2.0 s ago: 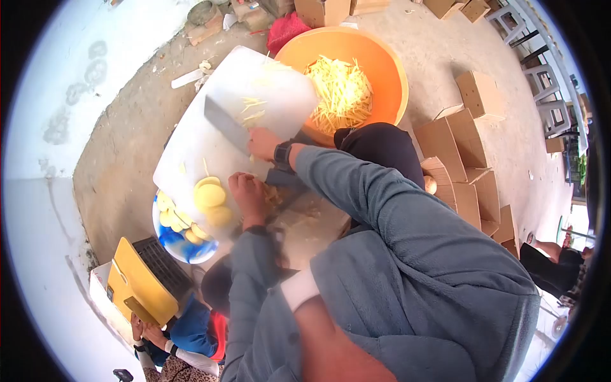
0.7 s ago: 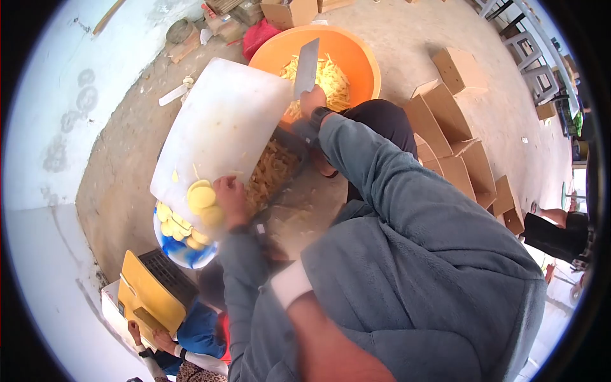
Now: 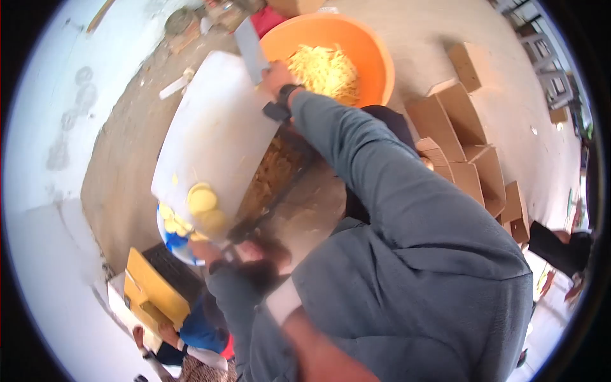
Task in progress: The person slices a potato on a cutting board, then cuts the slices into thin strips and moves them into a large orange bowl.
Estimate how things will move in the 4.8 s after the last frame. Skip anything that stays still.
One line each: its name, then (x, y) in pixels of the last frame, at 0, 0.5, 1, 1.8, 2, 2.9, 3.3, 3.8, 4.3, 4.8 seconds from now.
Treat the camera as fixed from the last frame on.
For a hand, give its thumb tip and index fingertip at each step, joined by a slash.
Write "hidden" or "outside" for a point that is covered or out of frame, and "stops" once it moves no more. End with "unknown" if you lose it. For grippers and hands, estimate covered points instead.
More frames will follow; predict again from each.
steel cleaver with wooden handle: (252, 52) (259, 61) (283, 64) (199, 178) (196, 177) (200, 175) (203, 181) (198, 181) (206, 181) (213, 181)
stack of yellow potato slices: (201, 199) (201, 199) (201, 199) (213, 211) (213, 210) (217, 191) (217, 188) (219, 189) stops
white cutting board: (216, 138) (214, 150) (228, 164) (237, 165) stops
left hand: (209, 239)/(194, 236) (192, 230)/(198, 223) (207, 233)/(211, 234) (229, 215)/(199, 214) (228, 216)/(198, 212) (231, 200)/(200, 192) (231, 198)/(200, 196) (233, 196)/(200, 192) (234, 195)/(204, 189) (235, 194)/(206, 189)
right hand: (261, 72)/(267, 68) (261, 68)/(270, 63) (282, 78)/(296, 78) (203, 177)/(206, 181) (199, 173)/(201, 181) (212, 178)/(216, 176) (235, 180)/(231, 178) (230, 181)/(227, 179) (244, 177)/(239, 174) (241, 183)/(237, 178)

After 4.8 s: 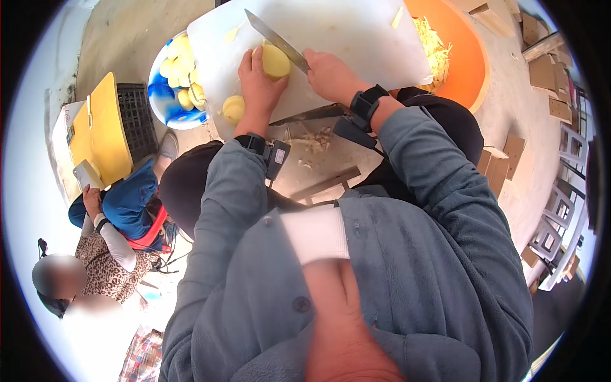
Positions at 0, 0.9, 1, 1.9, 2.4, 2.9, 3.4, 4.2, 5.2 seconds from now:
steel cleaver with wooden handle: (282, 44) (270, 38) (268, 42) (274, 36) (268, 40) (263, 40) (263, 42) (272, 37) (262, 47)
left hand: (286, 76)/(260, 47) (284, 72)/(278, 54) (286, 71)/(284, 56) (285, 68)/(287, 56) (285, 69)/(285, 57) stops

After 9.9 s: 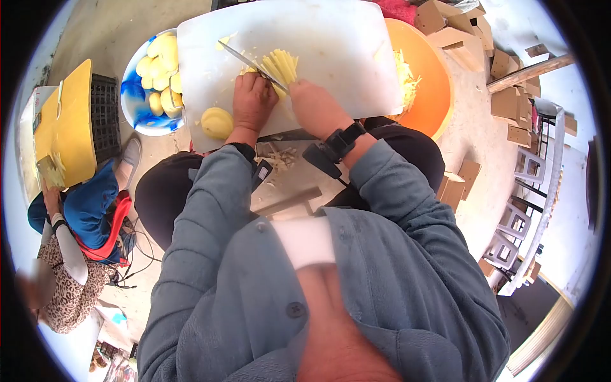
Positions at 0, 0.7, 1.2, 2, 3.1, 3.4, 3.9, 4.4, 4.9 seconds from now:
right hand: (299, 98)/(295, 96) (287, 92)/(286, 91) (292, 89)/(293, 86) (297, 105)/(296, 100) (292, 100)/(292, 97) (286, 97)/(288, 93) (293, 103)/(294, 100) (286, 97)/(287, 96) (294, 102)/(294, 101)

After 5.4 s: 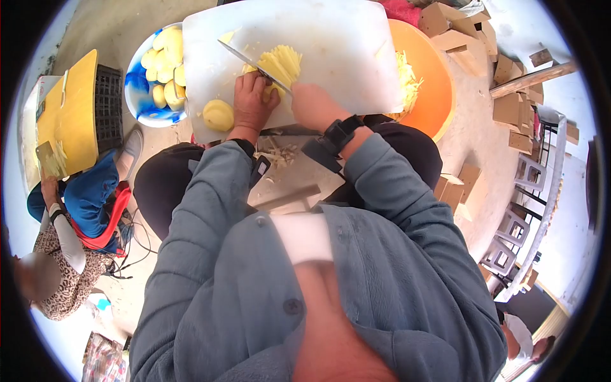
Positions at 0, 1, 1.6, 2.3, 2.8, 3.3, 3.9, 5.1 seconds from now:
steel cleaver with wooden handle: (258, 69) (259, 70) (255, 66) (270, 64) (260, 72) (254, 72) (258, 67) (265, 60)
left hand: (272, 91)/(269, 82) (271, 90)/(267, 83) (270, 88)/(267, 83) (269, 82)/(257, 72) (263, 80)/(244, 74) (260, 78)/(249, 80) stops
right hand: (297, 101)/(296, 100) (297, 102)/(297, 102) (289, 93)/(290, 92) (301, 96)/(301, 97) (297, 108)/(294, 105) (294, 109)/(292, 103) (294, 106)/(293, 100) (286, 93)/(286, 91)

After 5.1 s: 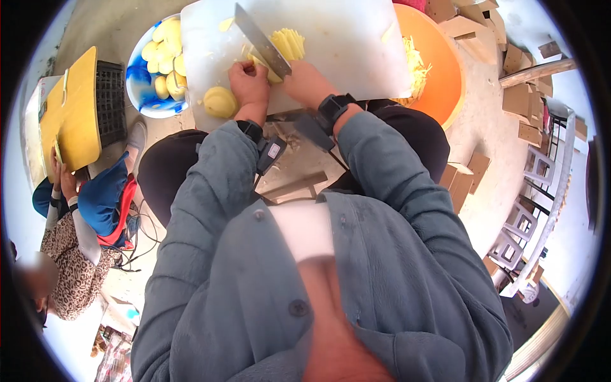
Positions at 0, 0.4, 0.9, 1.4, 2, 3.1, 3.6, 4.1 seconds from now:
steel cleaver with wooden handle: (265, 46) (258, 56) (252, 56) (262, 48) (256, 57) (258, 55) (259, 60) (255, 59)
right hand: (288, 79)/(289, 76) (292, 89)/(295, 86) (290, 88)/(289, 86) (287, 82)/(290, 82) (291, 90)/(292, 87) (291, 90)/(293, 86) (290, 92)/(295, 89) (294, 95)/(292, 90)

